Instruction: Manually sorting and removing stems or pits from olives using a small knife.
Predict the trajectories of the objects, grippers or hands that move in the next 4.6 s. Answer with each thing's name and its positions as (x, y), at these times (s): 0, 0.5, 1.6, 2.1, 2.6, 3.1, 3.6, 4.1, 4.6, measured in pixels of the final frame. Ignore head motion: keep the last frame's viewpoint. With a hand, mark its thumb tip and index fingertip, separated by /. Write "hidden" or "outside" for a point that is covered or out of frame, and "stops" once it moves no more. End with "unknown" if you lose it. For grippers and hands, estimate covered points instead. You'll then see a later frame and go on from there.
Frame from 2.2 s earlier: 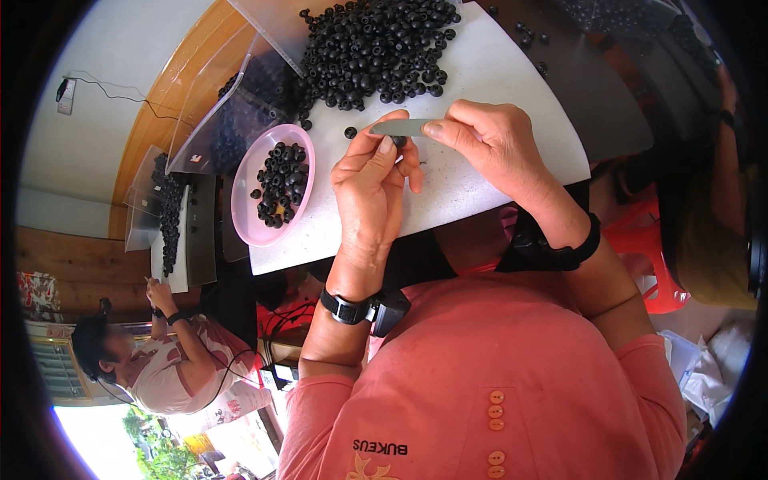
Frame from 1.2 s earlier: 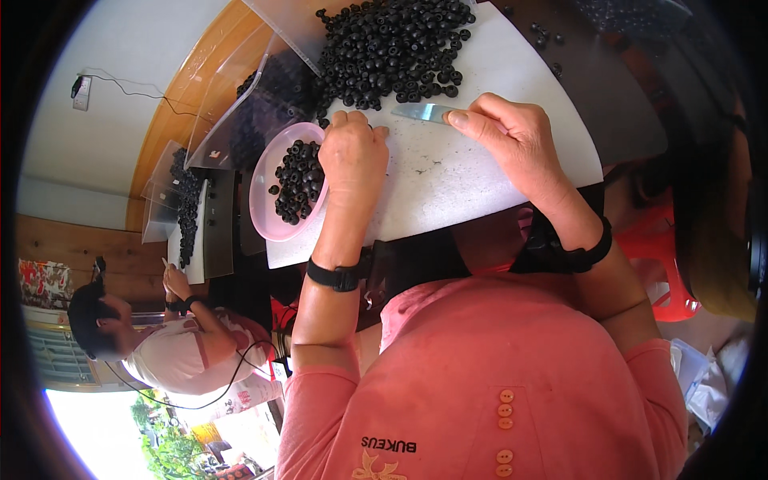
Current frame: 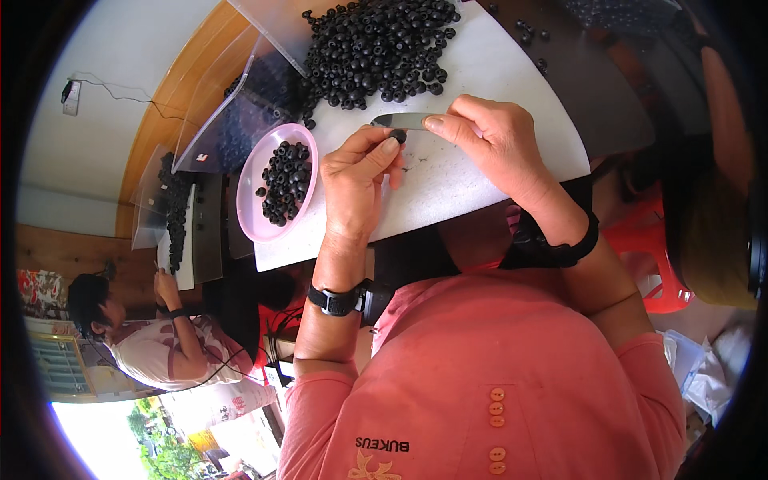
small white-handled knife: (428, 121) (428, 119) (427, 128) (425, 131) (427, 128) (427, 139) (438, 109) (474, 74) (473, 80)
black olive-like bead: (398, 136) (402, 134) (400, 141) (398, 144) (396, 141) (387, 148) (303, 152) hidden hidden
left hand: (392, 140)/(397, 134) (392, 137)/(396, 126) (388, 142)/(398, 123) (388, 143)/(397, 116) (386, 141)/(392, 111) (389, 150)/(397, 126) (309, 162)/(306, 144) (382, 88)/(333, 72) (357, 62)/(322, 71)
right hand: (430, 122)/(462, 135) (430, 120)/(466, 133) (429, 129)/(461, 135) (425, 131)/(469, 142) (430, 127)/(463, 139) (426, 135)/(469, 144) (443, 108)/(462, 130) (485, 80)/(472, 95) (479, 82)/(469, 99)

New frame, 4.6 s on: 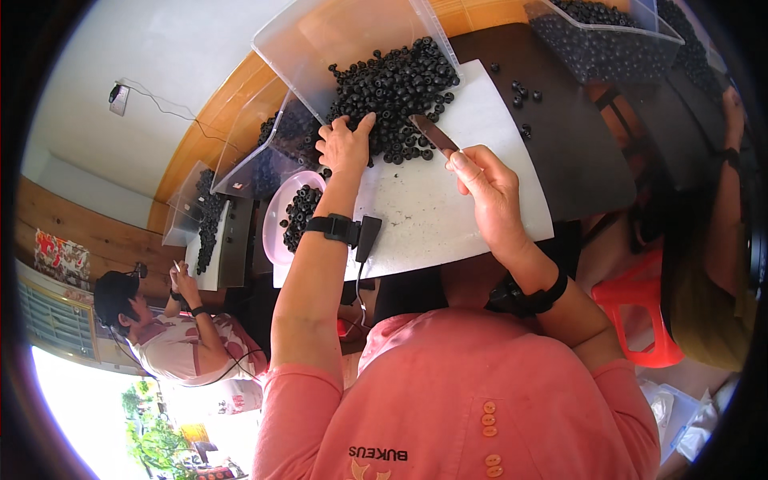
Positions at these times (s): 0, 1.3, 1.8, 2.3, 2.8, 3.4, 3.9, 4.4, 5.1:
small white-handled knife: (451, 152) (509, 117) (483, 108) (492, 109) (466, 121) (440, 150) (421, 68) (430, 81) (432, 122)
pile of black olive-like beads: (390, 102) (379, 115) (387, 112) (388, 113) (386, 113) (380, 117) (374, 114) (381, 115) (380, 123)
left hand: (373, 118)/(345, 121) (407, 187)/(365, 152) (404, 188)/(361, 154) (405, 189)/(362, 154) (409, 189)/(362, 152) (420, 195)/(365, 150) (423, 193)/(368, 150) (423, 190)/(365, 150) (421, 189)/(362, 148)
right hand: (455, 156)/(449, 168) (501, 138)/(521, 142) (480, 118)/(498, 113) (486, 121)/(504, 113) (465, 134)/(480, 122) (444, 165)/(456, 153) (427, 69)/(432, 63) (437, 86)/(428, 83) (437, 134)/(428, 122)

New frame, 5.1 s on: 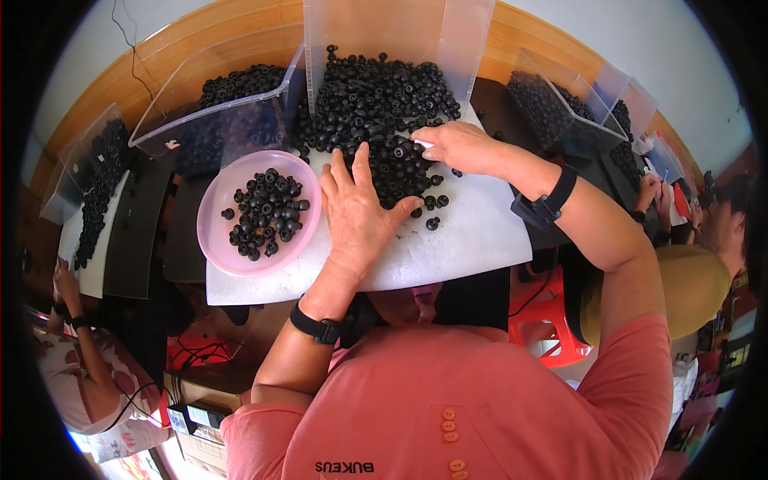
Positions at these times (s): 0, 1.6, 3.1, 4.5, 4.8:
small white-handled knife: (422, 143) (450, 170) (483, 172) (495, 186) (490, 188)
left hand: (411, 204)/(360, 146) (408, 205)/(358, 147) (411, 202)/(364, 146) (376, 236)/(383, 221) (416, 237)/(422, 230)
right hand: (426, 156)/(415, 141) (458, 177)/(462, 163) (479, 185)/(482, 162) (494, 196)/(483, 173) (485, 199)/(479, 177)

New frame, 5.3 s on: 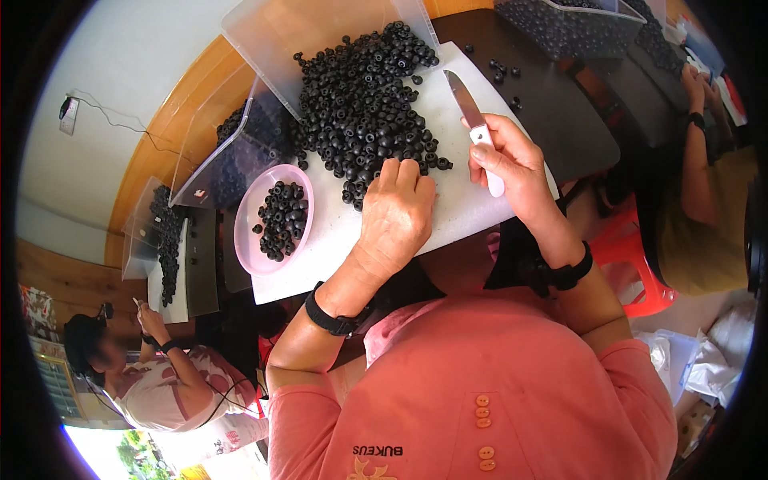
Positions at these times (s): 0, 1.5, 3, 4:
small white-handled knife: (479, 132) (457, 130) (424, 164) (428, 168)
left hand: (426, 198)/(425, 191) (415, 201)/(412, 193) (407, 176)/(411, 162) (413, 182)/(416, 167)
right hand: (474, 147)/(465, 121) (460, 136)/(439, 132) (426, 175)/(432, 162) (429, 183)/(433, 165)

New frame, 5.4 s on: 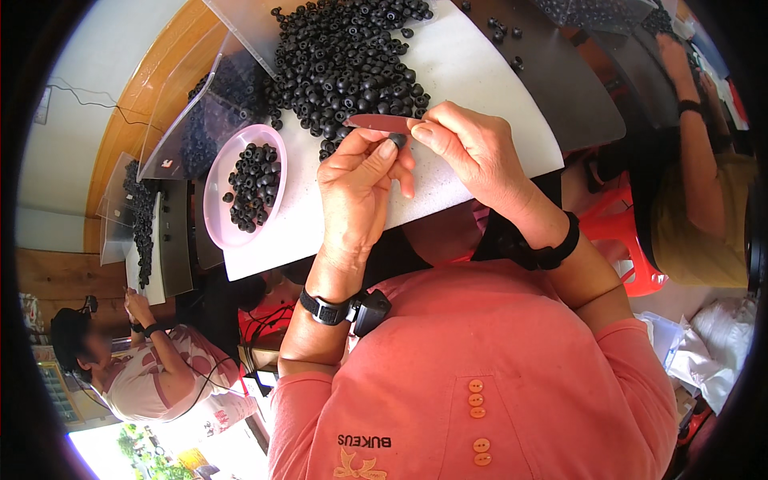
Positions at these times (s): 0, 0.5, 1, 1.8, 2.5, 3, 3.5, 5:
small white-handled knife: (413, 126) (410, 128) (412, 131) (429, 114) (440, 119) (436, 122) (433, 125) (416, 127)
black olive-like bead: hidden hidden hidden hidden (354, 168) (348, 176) (349, 174) (400, 143)
left hand: (386, 143)/(396, 128) (387, 144)/(399, 126) (386, 139)/(400, 116) (391, 140)/(410, 117) (348, 176)/(336, 169) (341, 186)/(340, 174) (342, 186)/(336, 178) (389, 143)/(396, 133)
right hand: (414, 126)/(434, 135) (413, 128)/(438, 139) (417, 129)/(434, 142) (438, 114)/(429, 128) (444, 118)/(451, 144) (443, 124)/(459, 150) (440, 126)/(457, 149) (422, 128)/(437, 141)

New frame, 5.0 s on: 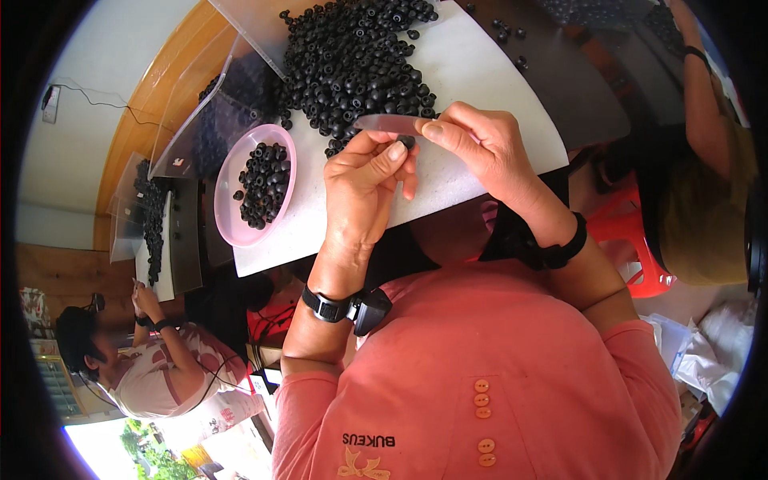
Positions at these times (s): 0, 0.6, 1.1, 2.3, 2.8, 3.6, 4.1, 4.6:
small white-handled knife: (421, 126) (415, 124) (414, 131) (415, 133) (441, 113) (445, 119) (429, 128) (419, 133)
black olive-like bead: (406, 142) (406, 141) (406, 145) (400, 145) (315, 135) hidden hidden hidden
left hand: (395, 142)/(402, 133) (394, 141)/(402, 132) (396, 142)/(406, 114) (389, 140)/(405, 117) (307, 141)/(310, 114) (391, 157)/(381, 149) (391, 169)/(389, 156) (388, 149)/(396, 140)
right hand: (427, 127)/(443, 140) (418, 125)/(446, 143) (416, 130)/(450, 149) (418, 132)/(449, 148) (453, 113)/(448, 134) (455, 122)/(447, 134) (437, 129)/(447, 142) (421, 135)/(454, 146)

